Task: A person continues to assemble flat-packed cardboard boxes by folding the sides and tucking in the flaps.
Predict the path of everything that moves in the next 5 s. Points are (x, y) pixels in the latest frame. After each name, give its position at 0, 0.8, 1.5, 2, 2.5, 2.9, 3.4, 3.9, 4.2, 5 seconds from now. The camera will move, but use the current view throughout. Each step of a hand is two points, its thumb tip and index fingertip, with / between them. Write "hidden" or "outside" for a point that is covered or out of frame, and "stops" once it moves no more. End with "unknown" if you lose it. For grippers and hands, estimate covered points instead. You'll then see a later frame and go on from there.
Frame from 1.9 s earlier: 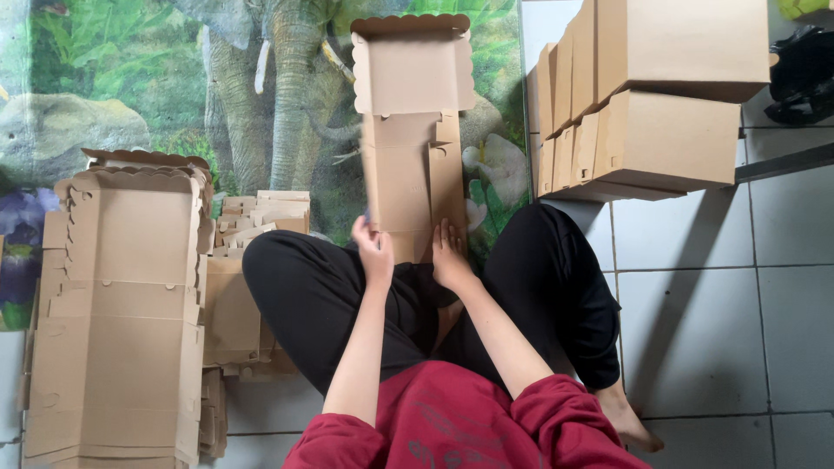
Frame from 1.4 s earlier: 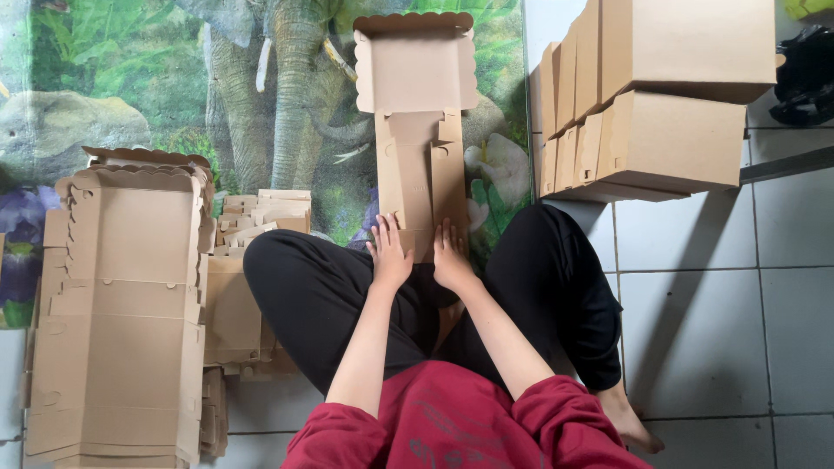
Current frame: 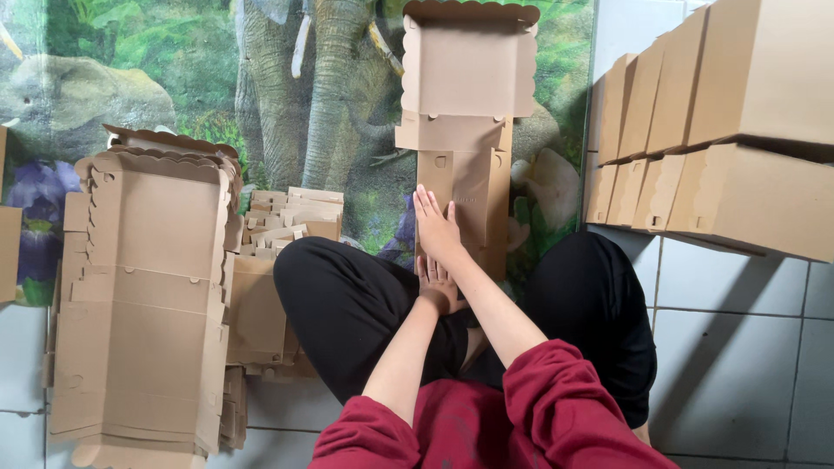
left hand: (474, 303)/(452, 263) (474, 302)/(451, 252) (463, 246)/(443, 227) (451, 284)/(441, 248) (473, 303)/(450, 249) (472, 303)/(450, 250) (473, 301)/(450, 246) (472, 301)/(450, 247) (471, 302)/(450, 248) (472, 306)/(449, 254)
right hand: (433, 229)/(415, 193) (434, 196)/(420, 156) (430, 251)/(420, 223) (435, 251)/(417, 205) (429, 196)/(417, 154) (427, 190)/(408, 143) (432, 169)/(418, 135) (430, 147)/(420, 117) (432, 149)/(420, 119) (424, 188)/(416, 163)

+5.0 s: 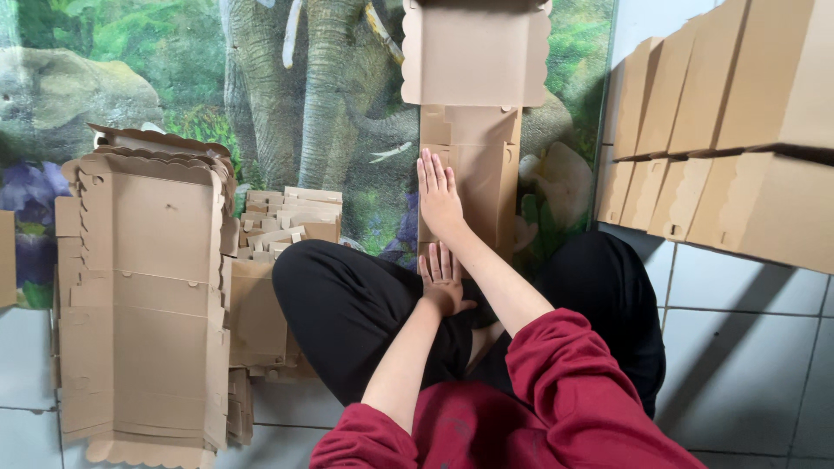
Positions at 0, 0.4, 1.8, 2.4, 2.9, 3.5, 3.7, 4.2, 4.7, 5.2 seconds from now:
brown cardboard box with scalloped lid: (472, 132) (471, 133) (480, 151) (481, 144) (467, 156) stops
left hand: (478, 307)/(454, 252) (481, 309)/(455, 258) (461, 253)/(437, 238) (416, 238)/(407, 228) (433, 253)/(429, 245) (432, 255)/(435, 248) (438, 261)/(441, 255) (439, 263)/(440, 258) (437, 262)/(440, 259) (445, 268)/(447, 261)
right hand: (428, 185)/(419, 159) (439, 229)/(418, 198) (443, 289)/(452, 287) (466, 275)/(472, 279) (464, 282)/(468, 289) (468, 276)/(470, 273) (470, 272)/(470, 269) (468, 272)/(468, 270) (461, 266)/(459, 263) (449, 261)/(449, 250)

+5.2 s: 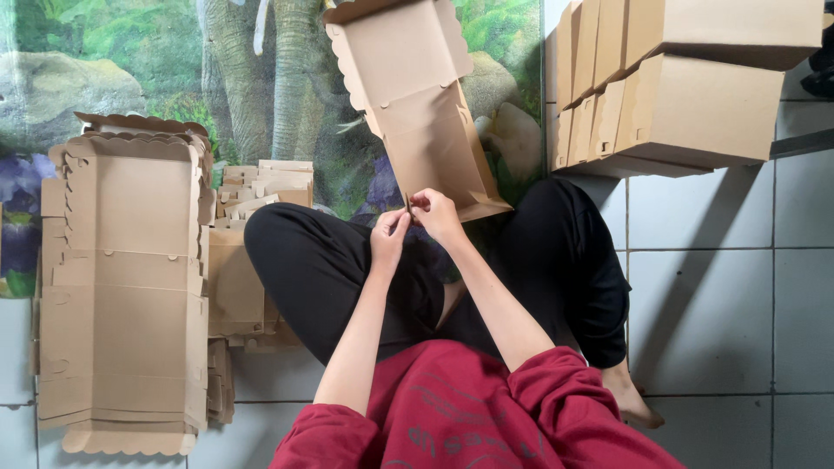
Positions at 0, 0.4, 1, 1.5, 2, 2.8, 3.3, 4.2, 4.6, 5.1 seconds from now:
brown cardboard box with scalloped lid: (418, 113) (415, 118) (416, 115) (415, 116) (413, 117) (416, 118) (403, 119) stops
left hand: (407, 215)/(408, 210) (410, 229)/(410, 218) (403, 231)/(410, 220) (408, 223)/(402, 217) (406, 234)/(404, 217) (394, 232)/(389, 209) (440, 239)/(423, 225) (437, 209)/(430, 210) (446, 219)/(439, 204) (436, 212)/(436, 202)
right hand: (410, 211)/(410, 201) (423, 219)/(414, 209) (406, 219)/(412, 213) (409, 224)/(407, 212) (408, 208)/(418, 220) (485, 191)/(490, 185) (453, 205)/(460, 203) (440, 204)/(451, 194) (445, 200)/(456, 184) (445, 202)/(457, 183)

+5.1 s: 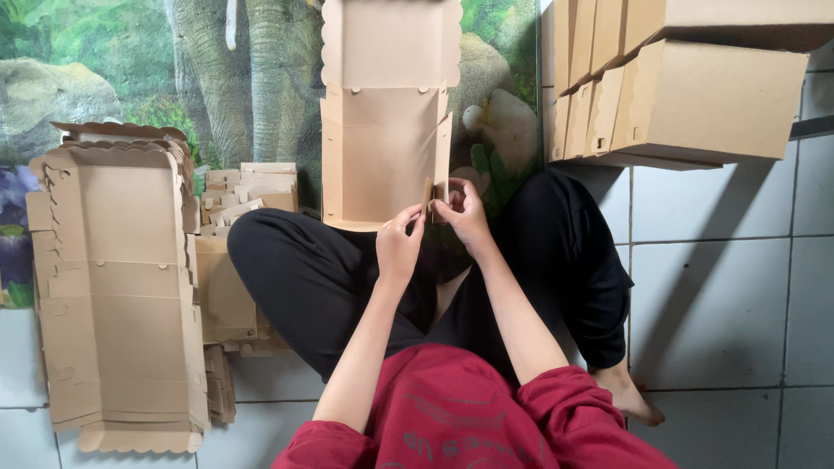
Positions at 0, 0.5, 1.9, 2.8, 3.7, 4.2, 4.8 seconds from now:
brown cardboard box with scalloped lid: (387, 112) (387, 113) (390, 114) (400, 127) stops
left hand: (423, 217)/(423, 206) (426, 224)/(427, 215) (429, 217)/(428, 212) (438, 227)/(442, 224) (435, 228)/(436, 228) (434, 225)/(436, 224) (426, 212)/(426, 208)
right hand: (434, 203)/(446, 182) (429, 206)/(442, 185) (424, 203)/(444, 191) (440, 218)/(460, 208) (443, 230)/(456, 234) (439, 238)/(448, 243) (442, 235)/(447, 242)

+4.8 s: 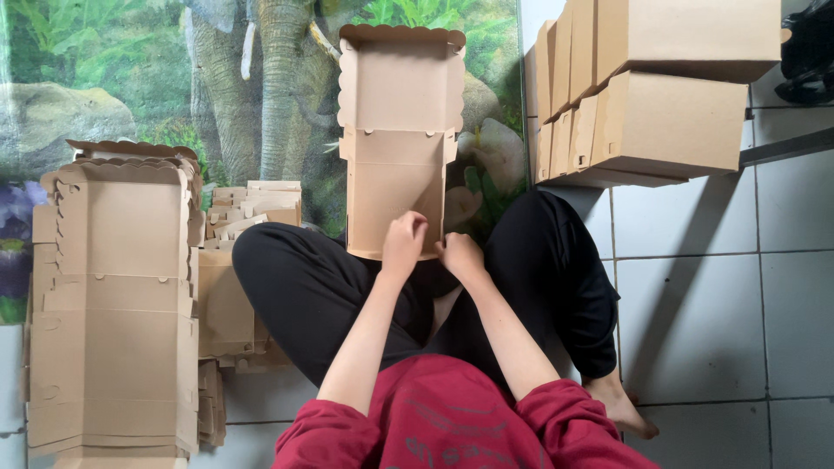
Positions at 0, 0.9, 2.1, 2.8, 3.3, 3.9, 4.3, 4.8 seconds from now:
brown cardboard box with scalloped lid: (399, 147) (404, 140) (405, 143) (408, 140) (407, 141) (408, 143) (421, 150) (424, 153)
left hand: (424, 225)/(424, 221) (367, 230)/(364, 212) (370, 234)/(368, 220) (378, 221)/(375, 217) (376, 227)/(369, 200) (373, 228)/(370, 203) (381, 232)/(381, 207) (386, 235)/(386, 211)
right hand: (439, 246)/(443, 254) (457, 229)/(459, 225) (461, 230)/(464, 220) (460, 215)/(460, 220) (467, 220)/(465, 188) (456, 225)/(442, 223) (433, 234)/(424, 230) (422, 238)/(426, 239)

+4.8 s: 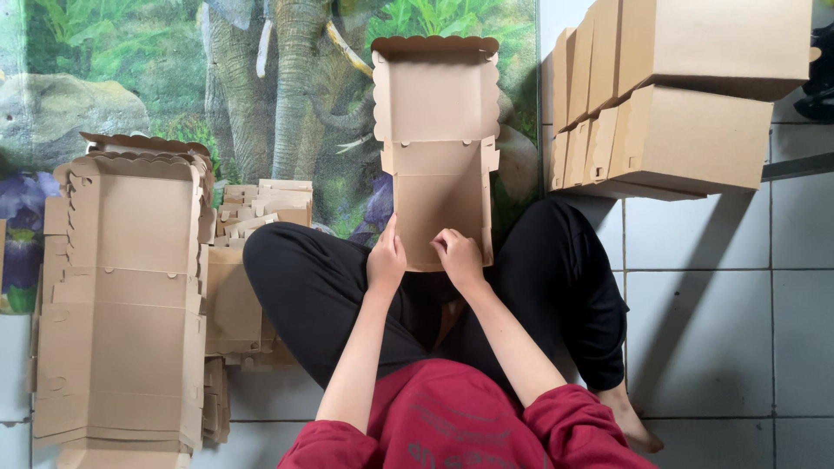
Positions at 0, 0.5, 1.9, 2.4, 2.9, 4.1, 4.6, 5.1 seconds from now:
brown cardboard box with scalloped lid: (438, 158) (438, 155) (435, 151) (434, 149) (432, 164) (421, 168) (423, 166) (429, 164)
left hand: (397, 239)/(397, 215) (403, 220)/(393, 201) (389, 194)/(387, 184) (386, 191)/(384, 183) (386, 191)/(383, 183) (384, 193)/(379, 196) (373, 183)/(373, 186) (378, 188)/(377, 180)
right hand: (433, 244)/(437, 244) (430, 244)/(436, 246) (365, 148)/(383, 130) (398, 145)/(396, 138) (394, 177)/(396, 172) (385, 184)/(385, 179) (381, 181)/(382, 177) (388, 182)/(390, 180)

